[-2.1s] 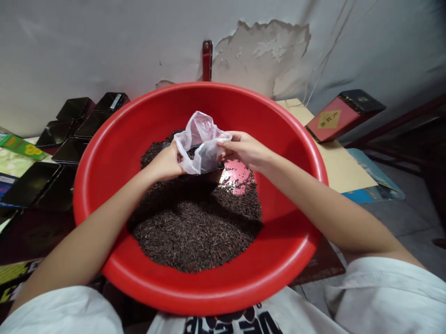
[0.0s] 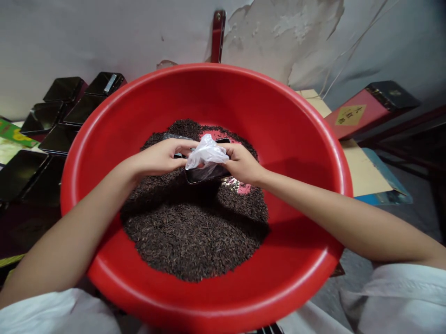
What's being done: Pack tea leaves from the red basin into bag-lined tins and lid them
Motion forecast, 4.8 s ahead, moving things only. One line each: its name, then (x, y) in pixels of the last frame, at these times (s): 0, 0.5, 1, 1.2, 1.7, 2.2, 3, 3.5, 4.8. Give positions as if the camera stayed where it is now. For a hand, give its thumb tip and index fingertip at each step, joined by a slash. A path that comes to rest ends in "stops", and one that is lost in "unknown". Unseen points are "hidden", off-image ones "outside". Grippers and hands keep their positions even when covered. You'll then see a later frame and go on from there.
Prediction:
left hand: (199, 164)/(208, 158) (210, 165)/(204, 164) (202, 157)/(195, 165) (203, 160)/(199, 157) (208, 176)/(213, 148) (200, 176)/(201, 150) (200, 171)/(201, 150) (210, 171)/(198, 152) (177, 138)/(165, 136)
right hand: (209, 160)/(206, 164) (215, 153)/(225, 139) (197, 182)/(198, 150) (199, 175)/(196, 151) (203, 156)/(199, 152) (209, 193)/(193, 151) (203, 178)/(197, 150) (210, 172)/(195, 149) (217, 139)/(216, 138)

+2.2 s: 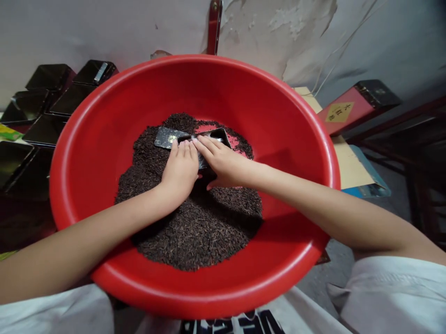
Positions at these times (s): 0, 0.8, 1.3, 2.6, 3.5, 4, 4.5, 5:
black tin lid with gold emblem: (171, 138) (171, 138) (171, 138) (170, 132) (194, 112) (208, 150) (205, 153) (206, 148)
left hand: (196, 170)/(197, 144) (196, 164)/(197, 143) (206, 164)/(193, 146) (172, 132)/(159, 130) (171, 96)/(191, 97) (208, 173)/(208, 126) (197, 176)/(209, 135) (196, 131)/(187, 122)
right hand: (205, 187)/(188, 144) (199, 172)/(193, 143) (205, 166)/(191, 142) (213, 131)/(212, 130) (201, 162)/(207, 76) (218, 173)/(201, 119) (210, 175)/(201, 128) (226, 128)/(210, 133)

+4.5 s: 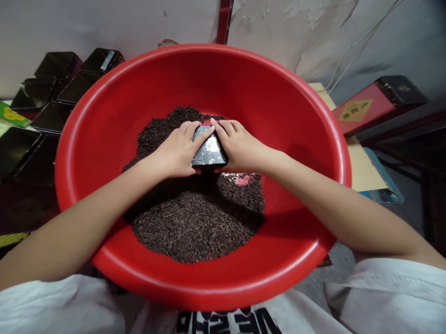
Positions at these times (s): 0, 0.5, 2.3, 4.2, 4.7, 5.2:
black tin lid with gold emblem: (210, 147) (210, 141) outside (362, 85) (363, 85) (371, 90)
left hand: (201, 171)/(215, 128) (201, 123)/(192, 114) unknown
right hand: (214, 170)/(206, 120) (233, 120)/(216, 126) unknown

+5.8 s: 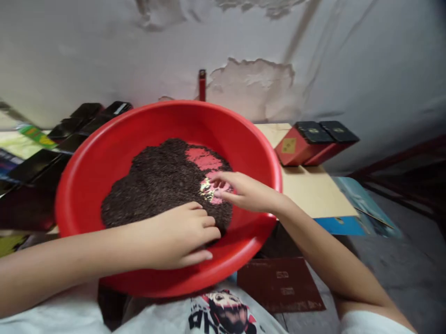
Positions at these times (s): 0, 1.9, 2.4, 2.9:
red and black tea tin: (38, 190) hidden (165, 142) (179, 158)
black tin lid with gold emblem: hidden hidden (181, 155) (188, 164)
right hand: (216, 192)/(211, 186) (163, 150)/(170, 160) (194, 140)/(189, 144) (196, 158)/(193, 150)

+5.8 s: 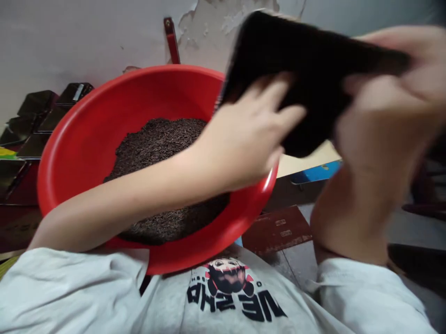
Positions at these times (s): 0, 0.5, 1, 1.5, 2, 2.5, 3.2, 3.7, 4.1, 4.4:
red and black tea tin: hidden (153, 114) (179, 125) (173, 126) (159, 127) (159, 128) (159, 124) stops
black tin lid with gold emblem: hidden hidden (113, 124) (130, 141) (124, 144) stops
clear plastic liner bag: hidden hidden hidden hidden hidden (177, 143) (154, 150) (166, 154) (169, 156) (166, 151)
left hand: (271, 143)/(288, 117) (164, 138)/(167, 129) (125, 144)/(130, 134) (139, 146)/(139, 143) (170, 142)/(175, 144) (180, 147)/(176, 142) (192, 177)/(187, 175) (148, 145)/(142, 126) (161, 150)/(148, 130) (152, 145)/(147, 128)

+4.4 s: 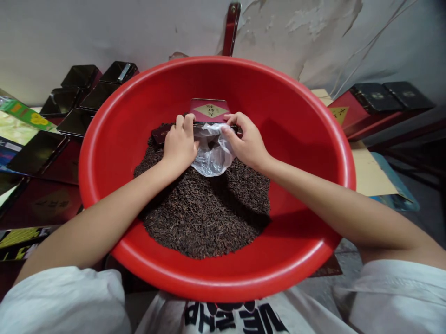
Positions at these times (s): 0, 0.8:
clear plastic liner bag: (213, 150) (212, 139)
left hand: (195, 139)/(195, 120) (190, 147)/(189, 113)
right hand: (222, 126)/(222, 129) (235, 115)/(230, 117)

